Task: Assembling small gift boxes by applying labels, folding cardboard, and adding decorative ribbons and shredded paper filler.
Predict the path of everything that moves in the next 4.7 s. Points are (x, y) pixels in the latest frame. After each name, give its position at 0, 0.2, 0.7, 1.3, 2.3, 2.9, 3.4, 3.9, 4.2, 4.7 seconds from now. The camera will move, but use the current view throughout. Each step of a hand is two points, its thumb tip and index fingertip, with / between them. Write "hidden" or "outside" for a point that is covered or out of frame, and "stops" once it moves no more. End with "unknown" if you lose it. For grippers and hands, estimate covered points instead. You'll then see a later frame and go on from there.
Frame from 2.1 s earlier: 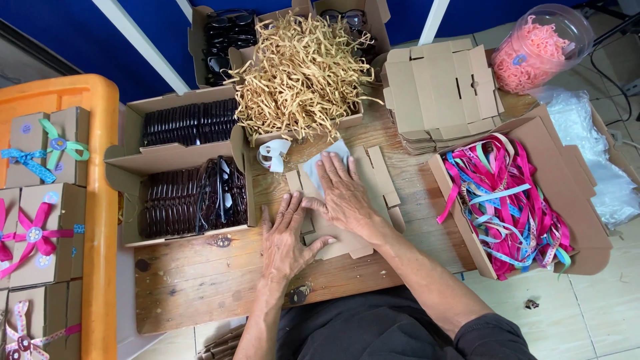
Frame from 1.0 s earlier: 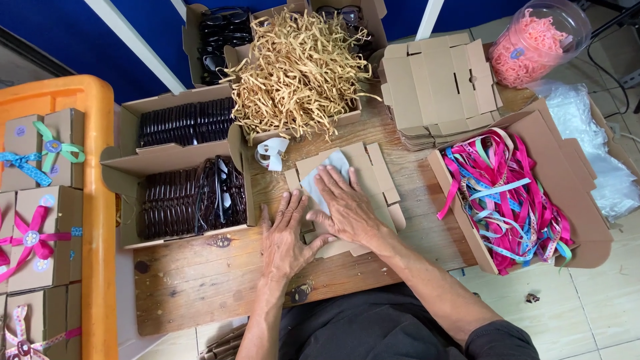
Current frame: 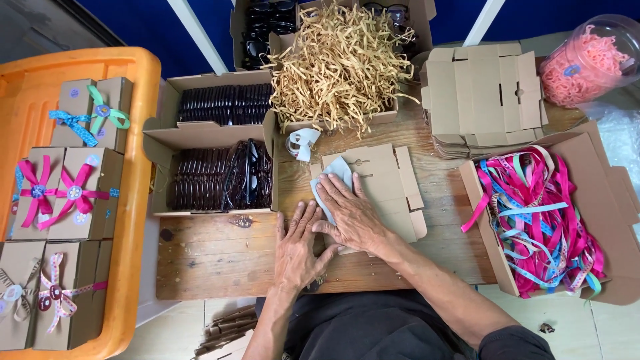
light blue wiping cloth: (334, 184) (321, 172) (336, 218) (338, 177) (402, 184) (338, 193) (400, 182) (408, 180) (399, 179) (349, 166)
left hand: (344, 248)/(321, 209) (344, 249)/(319, 210) (339, 249)/(298, 199) (342, 250)/(308, 202) (343, 247)/(324, 210) (337, 248)/(322, 215) (343, 248)/(325, 211) stops
right hand: (309, 230)/(317, 187) (299, 209)/(305, 171) (324, 275)/(324, 225) (313, 208)/(327, 172) (364, 208)/(391, 176) (307, 240)/(324, 193) (364, 206)/(390, 176) (371, 205)/(398, 175) (359, 203)/(387, 173) (313, 188)/(340, 158)

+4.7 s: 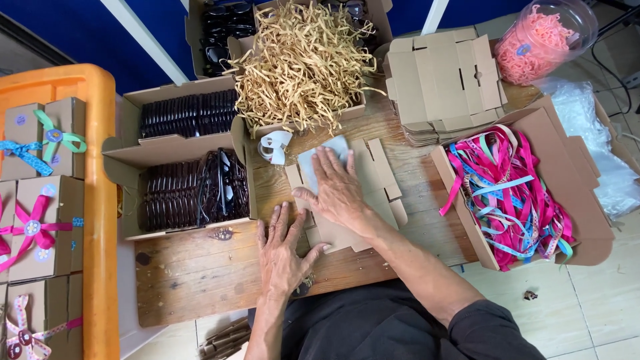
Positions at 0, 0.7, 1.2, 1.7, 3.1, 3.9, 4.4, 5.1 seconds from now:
light blue wiping cloth: (324, 164) (374, 154) (390, 172) (403, 184) (322, 173) (328, 207) (337, 198) (338, 194)
left hand: (329, 247)/(305, 211) (329, 234)/(306, 201) (331, 229)/(309, 196) (331, 229)/(309, 196) (326, 231)/(306, 197) (324, 236)/(285, 192) (324, 235)/(302, 197) (325, 234)/(286, 192)
right hand: (291, 191)/(314, 158) (340, 177)/(363, 143) (355, 207)/(379, 169) (366, 210)/(389, 184) (289, 216)/(305, 176) (301, 264)/(307, 216) (303, 245)/(316, 202) (296, 244)/(313, 201)

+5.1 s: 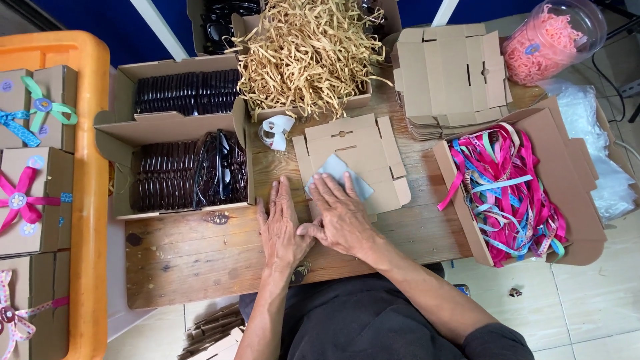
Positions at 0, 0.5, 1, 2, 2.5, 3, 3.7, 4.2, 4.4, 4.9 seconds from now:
light blue wiping cloth: (338, 183) (394, 175) (381, 187) (336, 187) (346, 217) (340, 202) (406, 210) (370, 204) (345, 214) (386, 224)
left hand: (322, 223)/(285, 179) (330, 217)/(310, 187) (331, 217)/(310, 186) (289, 198)/(309, 187) (290, 197)/(309, 185) (295, 199)/(309, 186) (299, 201)/(309, 187) stops
right hand: (294, 231)/(311, 190) (359, 194)/(382, 170) (341, 229)/(363, 190) (305, 235)/(314, 189) (317, 272)/(323, 220) (307, 252)/(320, 203) (366, 244)/(387, 202) (324, 261)/(339, 207) (310, 275)/(318, 218) (350, 263)/(362, 221)

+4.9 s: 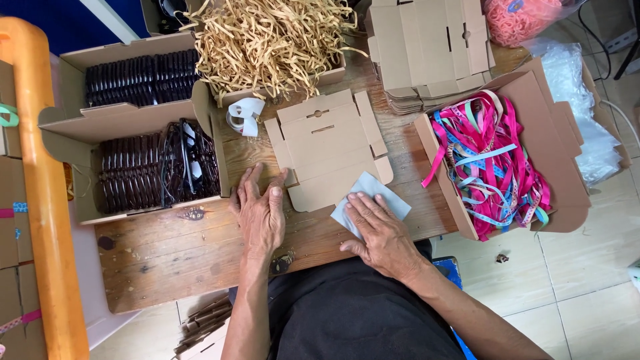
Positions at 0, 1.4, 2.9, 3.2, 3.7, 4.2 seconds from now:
light blue wiping cloth: (370, 206) (375, 143) (388, 166) (394, 163) (373, 127) (306, 144)
left hand: (278, 189)/(287, 172) (305, 201)/(290, 175) stops
right hand: (335, 248)/(345, 205) (340, 165)/(369, 131) (344, 186)/(380, 154) (346, 178)/(387, 149) (324, 142)/(362, 113) (276, 186)/(291, 138)

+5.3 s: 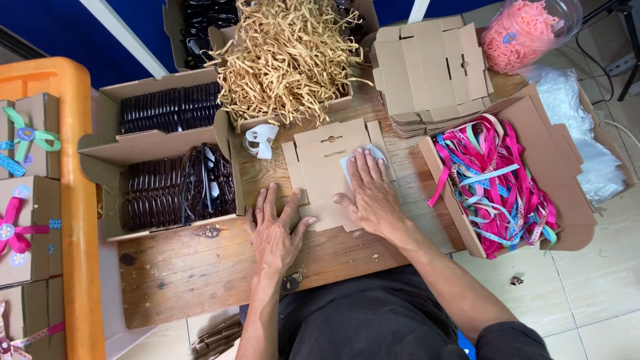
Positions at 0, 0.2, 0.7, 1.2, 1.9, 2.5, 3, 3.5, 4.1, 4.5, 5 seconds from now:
light blue wiping cloth: (364, 168) (333, 211) (407, 188) (411, 183) (411, 183) (411, 183) (411, 183) (409, 176) (365, 160) (360, 159) (372, 168)
flat cardboard box blank: (339, 176) (339, 176) (339, 176) (339, 176) (341, 182) (333, 214) (339, 190) (341, 175) (339, 184) stops
left hand: (315, 220)/(299, 192) (308, 214)/(301, 192) (309, 216)/(299, 194) (306, 219)/(296, 196) (303, 217)/(297, 196) (270, 220)/(263, 194) (266, 216)/(265, 195) (323, 227)/(316, 203) (322, 232)/(315, 211) (322, 231)/(313, 209) (322, 165)/(327, 162)
right hand: (333, 198)/(352, 163) (307, 268)/(317, 211) (364, 215)/(393, 178) (380, 215)/(403, 196) (377, 207)/(378, 202) (332, 264)/(350, 259) (315, 241)/(324, 237) (402, 188)/(405, 183) (326, 189)/(346, 145) (315, 193)/(327, 154) (347, 182)/(347, 168)

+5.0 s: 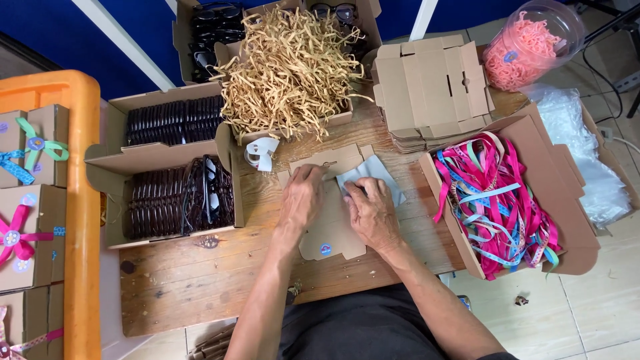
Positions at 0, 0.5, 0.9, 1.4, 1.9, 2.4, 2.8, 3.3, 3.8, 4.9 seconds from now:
light blue wiping cloth: (371, 184) (373, 181) (373, 180) (372, 178) (368, 181) (344, 160) (341, 156) (311, 168) (325, 199) (366, 165)
left hand: (322, 179)/(327, 176) (322, 159)/(322, 155) (325, 160)/(324, 154) (331, 159)/(324, 155) (326, 174)/(323, 163) (315, 236)/(298, 205) (316, 239)/(296, 205) (316, 238)/(295, 205) (311, 240)/(296, 205) (316, 238)/(296, 205)
right hand: (346, 197)/(346, 184) (345, 194)/(346, 183) (345, 195)/(346, 183) (345, 194)/(347, 181) (331, 207)/(349, 176) (295, 195)/(323, 155) (306, 182)/(332, 149) (272, 213)/(289, 167) (291, 252)/(305, 204) (330, 196)/(347, 158)

